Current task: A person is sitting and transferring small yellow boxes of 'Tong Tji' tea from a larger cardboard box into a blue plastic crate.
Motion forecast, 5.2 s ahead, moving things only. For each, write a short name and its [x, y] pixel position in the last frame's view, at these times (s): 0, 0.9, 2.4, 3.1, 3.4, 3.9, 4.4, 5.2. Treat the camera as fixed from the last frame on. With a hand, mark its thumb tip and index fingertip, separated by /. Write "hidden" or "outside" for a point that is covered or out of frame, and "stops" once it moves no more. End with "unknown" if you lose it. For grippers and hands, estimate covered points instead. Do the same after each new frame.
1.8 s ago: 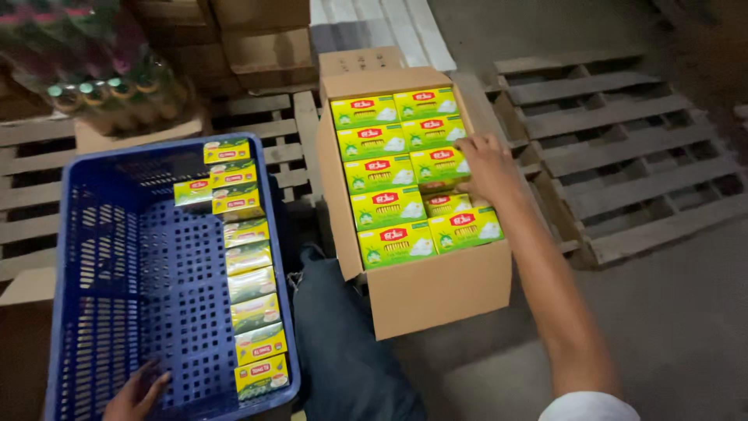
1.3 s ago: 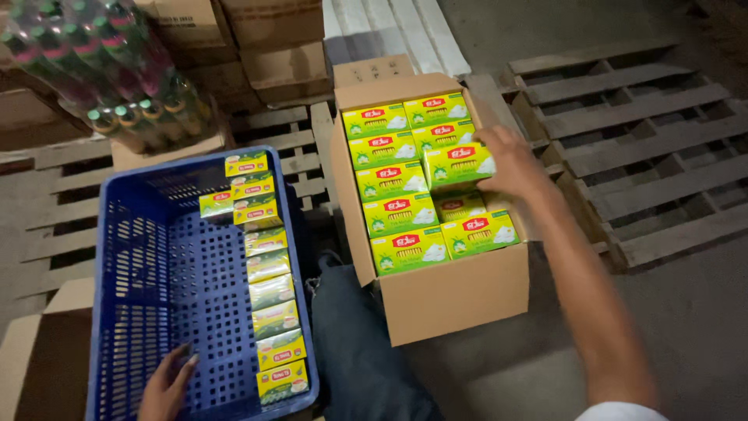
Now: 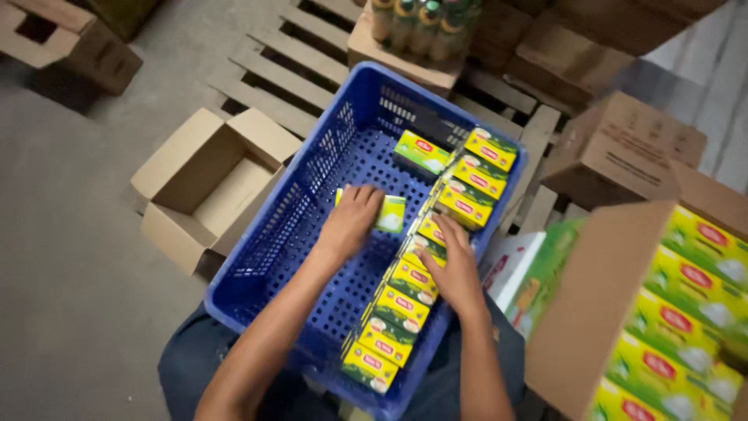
yellow-green tea box: [372, 210] [383, 128] [387, 129] [385, 124] [385, 122] [386, 125] [389, 128] [390, 135]
left hand: [369, 218]/[384, 195] [389, 137]/[399, 122] [389, 150]/[398, 131] [399, 167]/[396, 126] [402, 155]/[364, 135] [401, 152]/[363, 137] [416, 161]/[365, 138] [408, 153]/[369, 151]
right hand: [418, 253]/[432, 215] [416, 267]/[418, 241] [408, 309]/[416, 273] [423, 292]/[416, 273] [415, 295]/[412, 277] [411, 301]/[412, 281] [407, 312]/[414, 278] [406, 305]/[413, 275]

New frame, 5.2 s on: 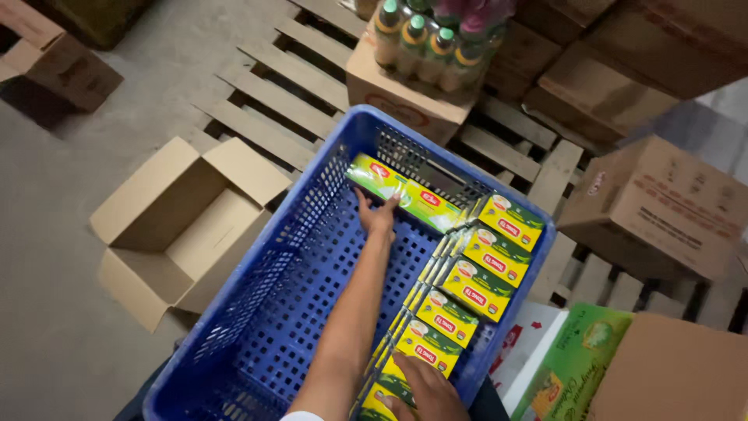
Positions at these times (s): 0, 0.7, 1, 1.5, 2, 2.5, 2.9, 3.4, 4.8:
yellow-green tea box: hidden hidden outside outside outside outside outside outside [353, 255]
left hand: [398, 194]/[355, 188] [388, 242]/[371, 228] [377, 323]/[364, 289] [334, 377]/[334, 344] [330, 361]/[334, 338] [332, 355]/[334, 334] [333, 360]/[341, 340] [330, 365]/[337, 344] [345, 260]/[363, 242]
right hand: [384, 397]/[395, 353] [392, 377]/[391, 343] outside/[403, 412] outside outside outside outside outside [368, 336]/[385, 296]

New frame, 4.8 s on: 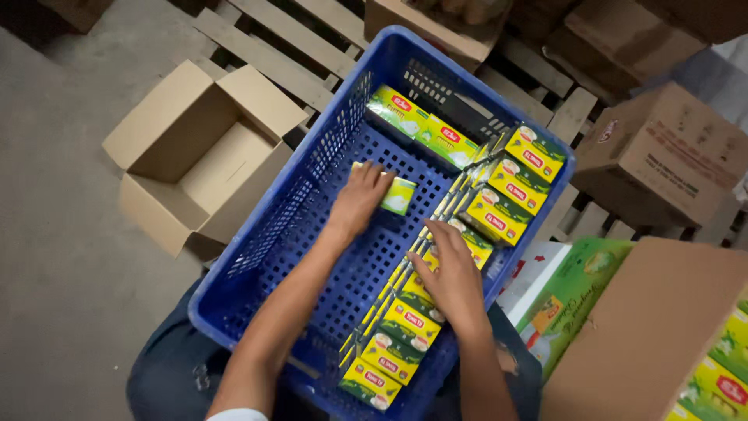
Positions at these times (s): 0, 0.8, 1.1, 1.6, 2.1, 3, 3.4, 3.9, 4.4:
yellow-green tea box: [383, 188] [432, 168] stops
left hand: [376, 193]/[394, 176] [425, 177]/[446, 163] [419, 178]/[448, 162] [423, 176]/[448, 160] [428, 182]/[451, 162] [360, 290]/[363, 263] [352, 299]/[354, 268] [340, 301]/[347, 271] [347, 297]/[345, 271]
right hand: [408, 255]/[423, 221] [399, 286]/[406, 250] [397, 293]/[401, 257] [404, 289]/[410, 252] [420, 280]/[426, 243] outside outside outside outside

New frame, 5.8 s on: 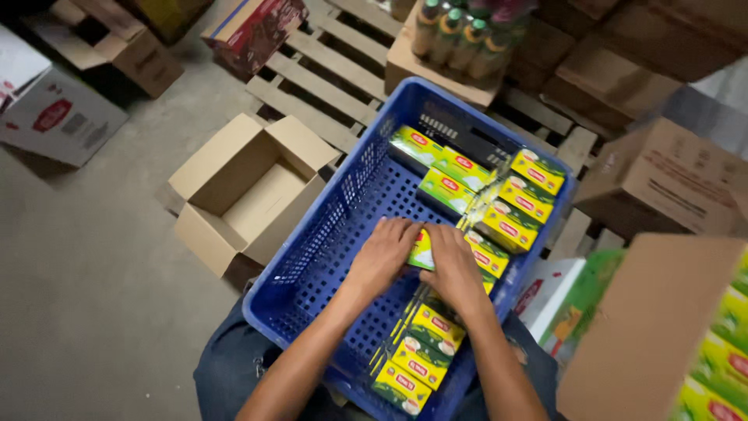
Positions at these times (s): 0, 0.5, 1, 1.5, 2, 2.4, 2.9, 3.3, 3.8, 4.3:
yellow-green tea box: [418, 248] [394, 175] [401, 169] [405, 161] stops
left hand: [403, 269]/[420, 225] [400, 183]/[415, 168] [402, 177]/[418, 163] [404, 173]/[424, 156] [402, 173]/[426, 155] [401, 177]/[430, 159] [409, 180]/[436, 167] [395, 185]/[393, 164] [411, 177]/[382, 167] [398, 180]/[377, 179]
right hand: [424, 278]/[423, 227] [429, 237]/[441, 208] [419, 246]/[427, 219] [417, 252]/[425, 225] [417, 272]/[422, 241] [405, 279]/[410, 247] [403, 285]/[404, 251] [403, 285]/[406, 252] [403, 287]/[405, 252] [411, 268]/[412, 237]

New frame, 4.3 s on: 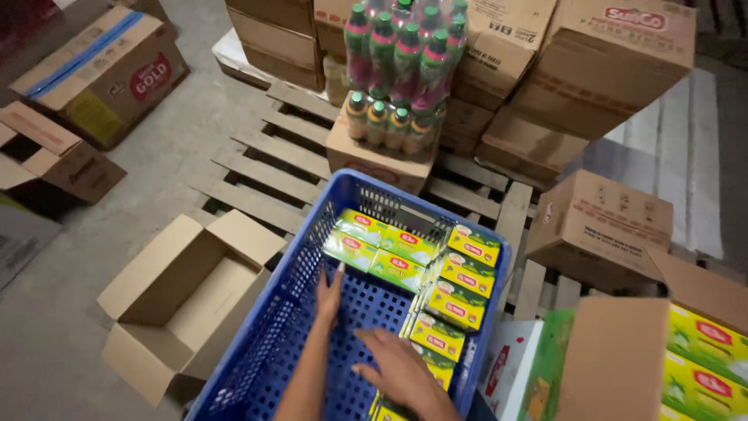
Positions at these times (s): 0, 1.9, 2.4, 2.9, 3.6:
yellow-green tea box: hidden outside outside outside [492, 385]
right hand: [355, 369]/[354, 333] outside outside outside outside/[524, 348]

